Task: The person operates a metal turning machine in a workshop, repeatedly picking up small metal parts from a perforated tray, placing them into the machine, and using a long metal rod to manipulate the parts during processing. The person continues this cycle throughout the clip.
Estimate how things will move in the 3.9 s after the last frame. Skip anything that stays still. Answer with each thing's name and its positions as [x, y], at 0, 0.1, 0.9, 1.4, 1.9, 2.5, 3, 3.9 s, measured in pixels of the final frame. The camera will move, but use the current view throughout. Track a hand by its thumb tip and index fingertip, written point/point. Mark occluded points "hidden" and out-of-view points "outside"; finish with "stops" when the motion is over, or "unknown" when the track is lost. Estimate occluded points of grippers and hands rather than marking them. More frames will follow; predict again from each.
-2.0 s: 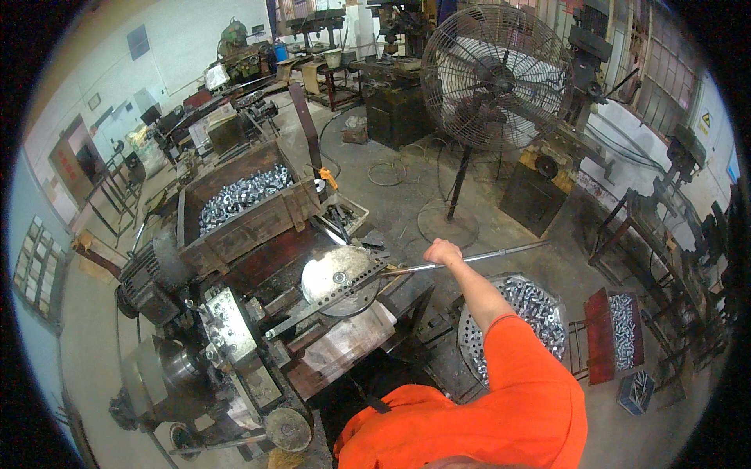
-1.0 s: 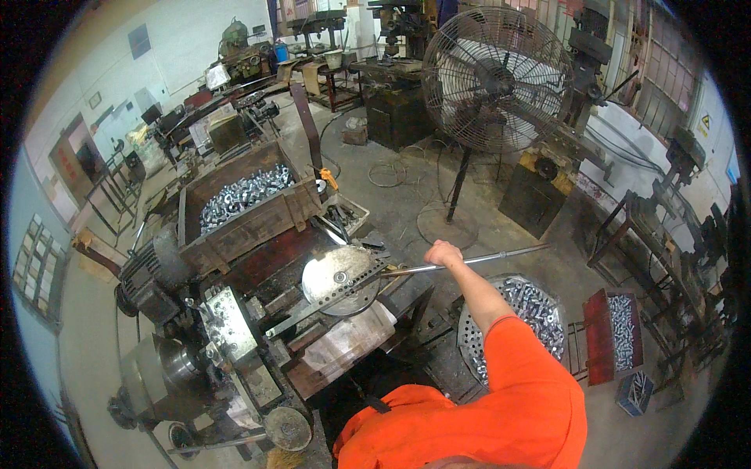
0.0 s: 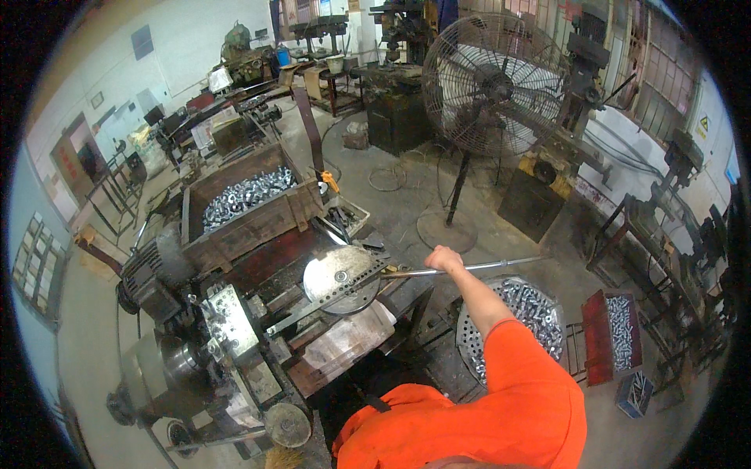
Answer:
small shiny metal part: hidden hidden hidden hidden hidden hidden [520, 328] [501, 310]
right hand: [427, 262]/[436, 255] [427, 262]/[435, 256] [427, 263]/[436, 256] [430, 266]/[435, 262] [429, 269]/[437, 267] [435, 273]/[437, 256] [516, 333]/[517, 325] [498, 310]/[502, 309]

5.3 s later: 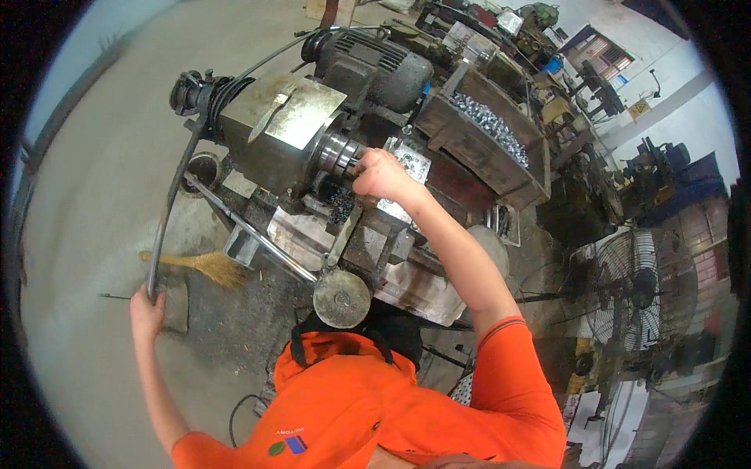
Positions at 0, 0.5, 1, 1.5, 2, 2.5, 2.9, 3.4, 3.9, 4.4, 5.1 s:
long steel feed lever on a round disc: [518, 355] [518, 355] [518, 355] [518, 355] [511, 349] [472, 364] [463, 363] [511, 348] [518, 335] [522, 337] hidden
long steel clamping lever rod: [176, 182] [170, 188] [145, 164] [146, 197] [146, 197] [146, 197] [146, 197] [146, 197] [146, 197] [146, 197] [142, 202]
sliding metal tool block: [406, 176] [406, 176] [406, 176] [406, 176] [379, 177] [376, 174] [381, 172] [371, 173] [375, 176] [386, 179] [400, 182]
left hand: [161, 293]/[153, 292] [149, 294]/[141, 291] [94, 249]/[90, 240] [219, 247]/[211, 242] [216, 239]/[208, 226] [212, 187]/[208, 190] [211, 188]/[211, 193] [217, 188]/[218, 199] [235, 241]/[224, 236] [233, 252]/[225, 246] [122, 226]/[113, 216]
right hand: [363, 182]/[364, 176] [354, 157]/[356, 160] [363, 159]/[361, 158] [476, 249]/[473, 236] [507, 358]/[517, 350] [461, 389]/[464, 387] [449, 390]/[452, 385] [510, 362]/[523, 352] [505, 342]/[526, 333] [510, 339]/[521, 332] [376, 170]/[376, 151]

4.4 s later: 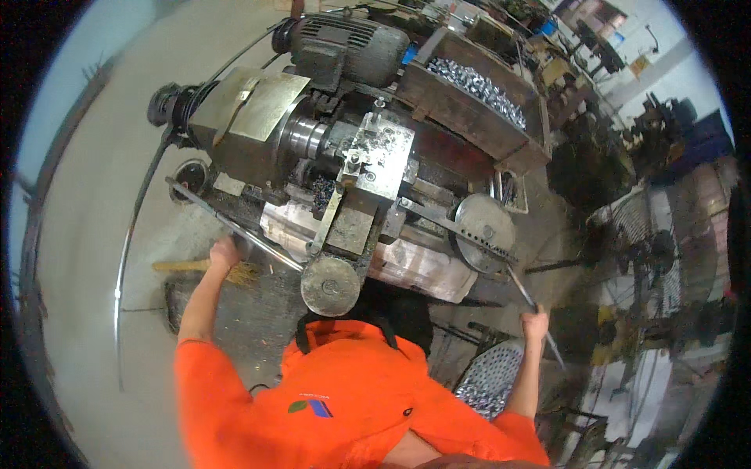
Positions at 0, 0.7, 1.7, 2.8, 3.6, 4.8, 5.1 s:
long steel clamping lever rod: [133, 217] [136, 216] [141, 248] [161, 193] [166, 201] stops
small shiny metal part: [330, 144] [353, 141] [345, 139] hidden hidden hidden hidden
left hand: [237, 250]/[228, 244] [122, 241]/[113, 233] [149, 275]/[144, 275] [161, 276]/[145, 271] [270, 206]/[266, 200] [261, 201]/[257, 196] [266, 203]/[260, 198]
right hand: [525, 314]/[536, 306] [356, 149]/[355, 129] [335, 155]/[334, 150] [448, 190]/[446, 161] [502, 383]/[505, 377] [474, 388]/[477, 388] [472, 391]/[476, 390]

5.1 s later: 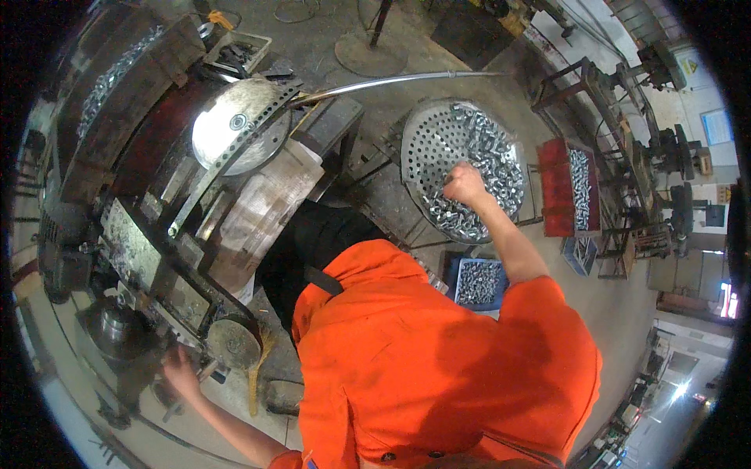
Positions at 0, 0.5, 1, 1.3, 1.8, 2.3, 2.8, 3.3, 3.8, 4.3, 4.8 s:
long steel feed lever on a round disc: [399, 79] [399, 79] [399, 79] [399, 79] [399, 79] [399, 79] [399, 79] [399, 79] [399, 79] [403, 80] [397, 167]
long steel clamping lever rod: [176, 440] [176, 440] [176, 440] [176, 440] [176, 440] [191, 436] [190, 430] [183, 441] [192, 449] stops
sliding metal tool block: [131, 249] [131, 249] [131, 249] [131, 249] [131, 249] [131, 249] [131, 249] [131, 249] [131, 249] [145, 232] [136, 243]
small shiny metal part: hidden [450, 172] [449, 168] [428, 123] [228, 123] [118, 304] [117, 302] [122, 296] stops
left hand: [179, 347]/[177, 348] [178, 347]/[172, 344] [178, 346]/[172, 346] [177, 347]/[173, 346] [176, 400]/[167, 397] [249, 448]/[252, 454] [246, 449]/[248, 455] outside [226, 359]/[222, 366] [206, 392]/[201, 393] [174, 391]/[183, 390]
right hand: [449, 187]/[453, 181] [450, 178]/[450, 176] [452, 173]/[449, 169] [459, 140]/[434, 129] [280, 117]/[243, 135] [130, 295]/[128, 290] [117, 298]/[119, 291] [106, 299]/[108, 291] [278, 113]/[267, 114] [424, 91]/[424, 75] [423, 191]/[417, 189]

